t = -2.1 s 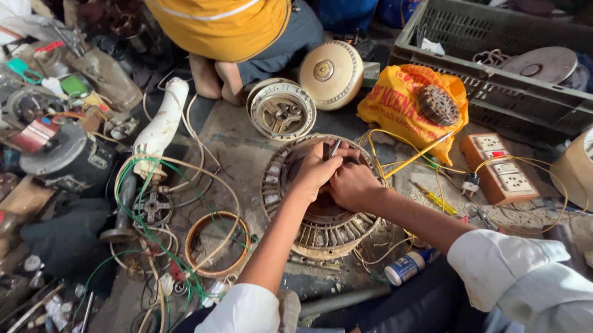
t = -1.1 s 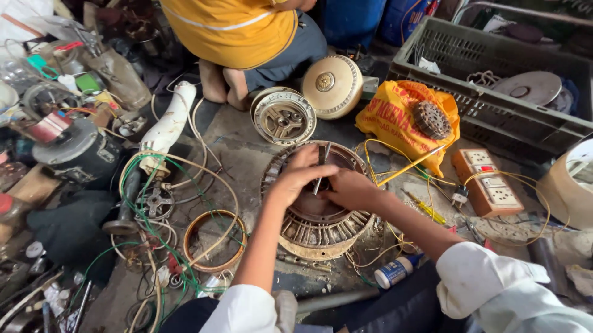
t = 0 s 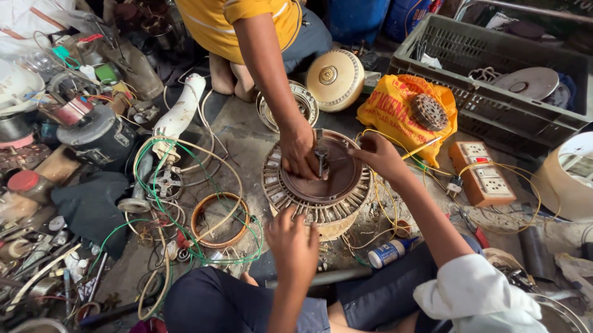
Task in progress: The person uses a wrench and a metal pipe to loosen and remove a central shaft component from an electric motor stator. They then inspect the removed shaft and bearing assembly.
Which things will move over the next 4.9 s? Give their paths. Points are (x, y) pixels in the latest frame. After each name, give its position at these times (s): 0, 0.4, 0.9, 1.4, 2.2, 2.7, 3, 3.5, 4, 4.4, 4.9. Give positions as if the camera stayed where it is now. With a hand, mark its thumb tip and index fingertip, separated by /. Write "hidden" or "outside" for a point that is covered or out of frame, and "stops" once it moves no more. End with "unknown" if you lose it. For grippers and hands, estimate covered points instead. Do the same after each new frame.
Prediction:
metal T-handle puller wrench: (321, 155) (321, 155) (321, 155) (321, 155) (321, 155) (330, 150) (328, 146) (332, 147) (331, 149) (329, 155) (333, 155)
left hand: (314, 224)/(303, 216) (281, 240)/(275, 234) (274, 239)/(269, 234) (283, 238)/(278, 232) (288, 241)/(283, 234) (326, 172)/(323, 135) (328, 175)/(329, 147) (326, 177)/(329, 149) (331, 169)/(330, 148) (332, 169)/(328, 156) (352, 159)/(322, 148)
right hand: (351, 153)/(361, 139) (366, 176)/(372, 166) (364, 179)/(368, 167) (335, 175)/(332, 149) (351, 175)/(363, 148) (339, 178)/(337, 149) (340, 177)/(338, 156) (345, 182)/(350, 174) (337, 184)/(349, 167) (345, 186)/(344, 166) (342, 185)/(330, 159)

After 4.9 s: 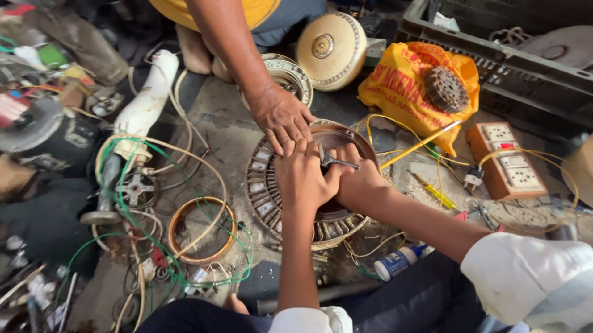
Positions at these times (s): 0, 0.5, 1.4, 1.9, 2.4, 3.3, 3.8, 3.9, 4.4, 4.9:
metal T-handle puller wrench: (328, 160) (334, 157) (330, 177) (321, 163) (322, 164) (335, 163) (329, 162) (324, 155) (320, 160) (329, 161)
round ribbed fan motor housing with brown centre: (313, 185) (317, 187) (317, 200) (314, 192) (311, 185) (324, 186) (321, 187) (319, 180) (326, 197) (320, 188)
left hand: (351, 162)/(314, 148) (353, 149)/(311, 150) (308, 198)/(334, 167) (294, 178)/(316, 153) (304, 182)/(329, 154) (327, 184)/(333, 154) (340, 173)/(331, 162) (336, 168)/(316, 154) (346, 165)/(311, 149) (342, 170)/(316, 145)
right hand: (339, 186)/(325, 156) (332, 187)/(330, 156) (332, 205)/(323, 175) (326, 194)/(323, 172) (318, 186)/(318, 163) (341, 189)/(338, 174) (339, 182)/(330, 157) (341, 182)/(342, 177) (335, 184)/(316, 161) (333, 176)/(330, 165)

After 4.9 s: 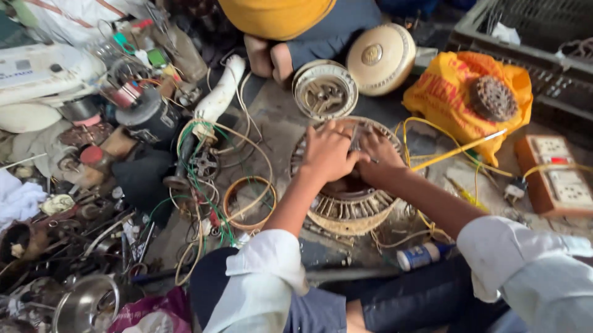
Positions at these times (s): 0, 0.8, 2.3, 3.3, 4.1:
metal T-handle puller wrench: (355, 148) (354, 144) (354, 156) (347, 159) (353, 150)
left hand: (364, 155)/(345, 133) (368, 136)/(341, 154) (324, 167)/(350, 141) (326, 176)/(348, 146) (347, 164)/(357, 135)
right hand: (360, 164)/(359, 155) (358, 166)/(363, 141) (356, 172)/(353, 165) (349, 178)/(345, 166) (352, 173)/(351, 146)

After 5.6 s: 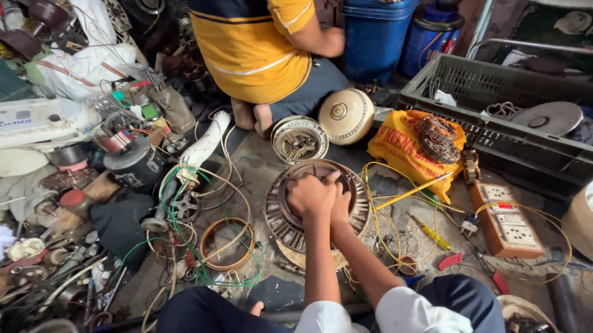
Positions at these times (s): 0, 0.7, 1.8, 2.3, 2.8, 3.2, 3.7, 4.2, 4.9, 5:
metal T-handle puller wrench: (326, 180) (319, 191) (325, 193) (326, 192) (324, 189) (330, 184) (328, 177) (329, 183) (333, 190) (331, 191)
round ribbed fan motor housing with brown centre: (317, 211) (319, 215) (318, 210) (326, 215) (326, 214) (328, 210) (333, 214) (329, 212) (323, 210) (323, 211)
left hand: (342, 174)/(317, 191) (304, 212)/(322, 184) (317, 206)/(323, 187) (322, 202)/(315, 190) (338, 201)/(317, 184) (350, 184)/(323, 193) (349, 175)/(327, 190) (320, 207)/(337, 174) (315, 210)/(327, 185) (316, 208)/(329, 183)
right hand: (318, 209)/(322, 192) (321, 216)/(316, 198) (318, 209)/(312, 192) (334, 216)/(330, 203) (331, 213)/(327, 184) (324, 207)/(332, 186) (325, 204)/(343, 179) (332, 206)/(336, 190) (331, 211)/(328, 194) (331, 211)/(330, 196)

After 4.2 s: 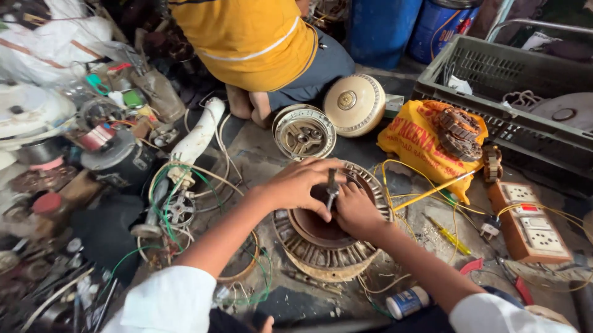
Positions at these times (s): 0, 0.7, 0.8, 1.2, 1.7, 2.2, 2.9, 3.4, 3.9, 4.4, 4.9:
metal T-handle puller wrench: (332, 189) (336, 197) (335, 198) (339, 195) (341, 187) (326, 181) (326, 200) (331, 200) (332, 194) (325, 178) (334, 193)
round ribbed fan motor housing with brown centre: (332, 218) (326, 217) (326, 218) (330, 217) (332, 217) (328, 223) (327, 220) (333, 220) (321, 224) (329, 225) (333, 224)
left hand: (324, 220)/(341, 181) (319, 223)/(330, 192) (320, 222)/(333, 191) (331, 211)/(331, 188) (357, 193)/(331, 187) (352, 188)/(323, 177) (305, 225)/(325, 192) (318, 226)/(333, 192) (349, 212)/(330, 188) (341, 176)/(324, 189) (310, 246)/(308, 252)
right hand: (335, 212)/(337, 193) (334, 218)/(329, 199) (335, 219)/(331, 201) (338, 219)/(338, 198) (336, 218)/(347, 197) (330, 220)/(338, 195) (324, 224)/(313, 203) (333, 222)/(326, 206) (334, 223)/(336, 208) (333, 214)/(339, 200) (324, 216)/(342, 200)

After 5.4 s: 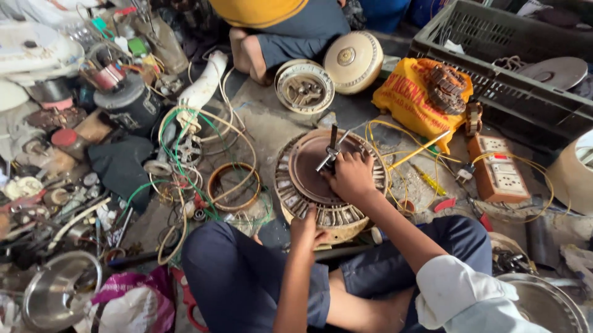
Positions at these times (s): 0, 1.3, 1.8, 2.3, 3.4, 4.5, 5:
metal T-handle puller wrench: (332, 153) (345, 159) (338, 147) (339, 157) (337, 149) stops
left hand: (313, 204)/(314, 207) (354, 159)/(341, 139) (346, 156)/(334, 131) (319, 172)/(337, 145) (349, 148)/(338, 155) (344, 164)/(331, 140) (344, 150)/(340, 126)

